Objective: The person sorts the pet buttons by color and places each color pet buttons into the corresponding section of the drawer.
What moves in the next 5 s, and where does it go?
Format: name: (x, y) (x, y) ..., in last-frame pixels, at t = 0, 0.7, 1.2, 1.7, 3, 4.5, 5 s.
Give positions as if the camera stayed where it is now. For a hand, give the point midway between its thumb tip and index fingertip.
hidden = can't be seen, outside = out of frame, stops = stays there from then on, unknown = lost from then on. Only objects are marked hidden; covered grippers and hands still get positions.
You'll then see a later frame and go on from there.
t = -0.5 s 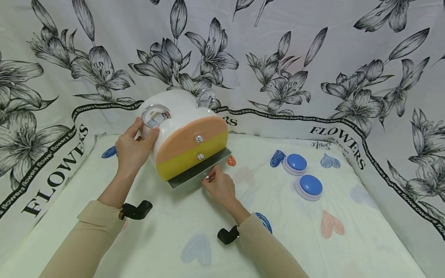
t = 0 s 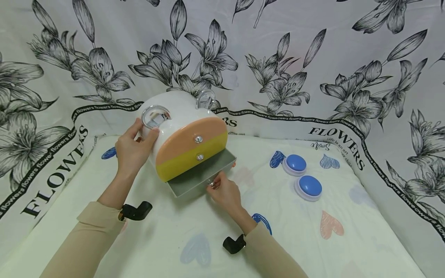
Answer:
green drawer: (202, 175) (205, 178) (207, 181) (208, 184) stops
right hand: (206, 186) (213, 194) (217, 199) (220, 204) (227, 205) (296, 176) (306, 182)

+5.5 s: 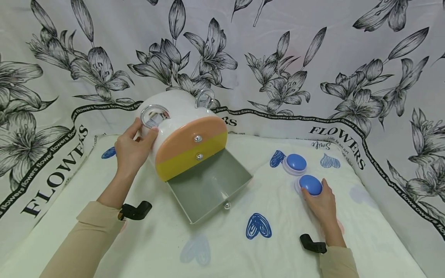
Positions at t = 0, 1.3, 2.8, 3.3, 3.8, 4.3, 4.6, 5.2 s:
blue pet button: (309, 186) (288, 172) (216, 174) (203, 179) stops
right hand: (311, 185) (288, 172) (213, 173) (200, 178) (197, 178) (198, 176) (198, 175) (218, 163)

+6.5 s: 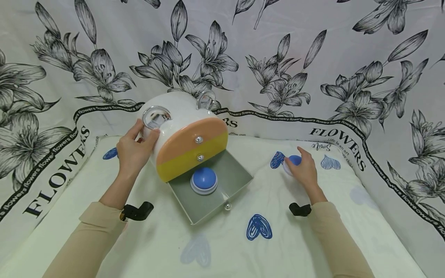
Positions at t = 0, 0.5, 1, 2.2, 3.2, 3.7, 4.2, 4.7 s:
blue pet button: (295, 164) (295, 164) (295, 164) (275, 155) (240, 163) (231, 172) (227, 177) (225, 182)
right hand: (289, 153) (295, 161) (295, 164) (274, 154) (238, 162) (227, 171) (224, 176) (221, 182)

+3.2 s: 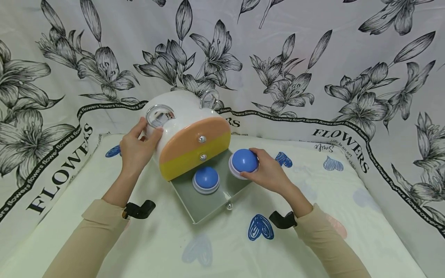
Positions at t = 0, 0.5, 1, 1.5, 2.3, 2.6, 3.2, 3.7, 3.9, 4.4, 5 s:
blue pet button: (243, 163) (234, 172) (230, 177) (227, 182) (223, 185) stops
right hand: (241, 162) (230, 171) (226, 176) (223, 181) (220, 184) (219, 185) (222, 176) (231, 178) (235, 185) (231, 205) (225, 209)

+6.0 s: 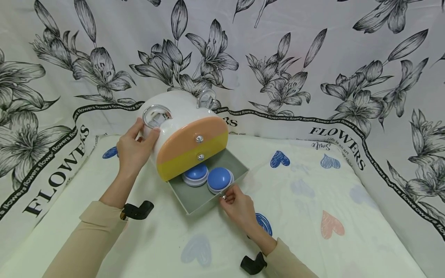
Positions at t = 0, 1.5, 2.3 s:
green drawer: (208, 181) (200, 171) hidden
right hand: (218, 200) (202, 178) unknown

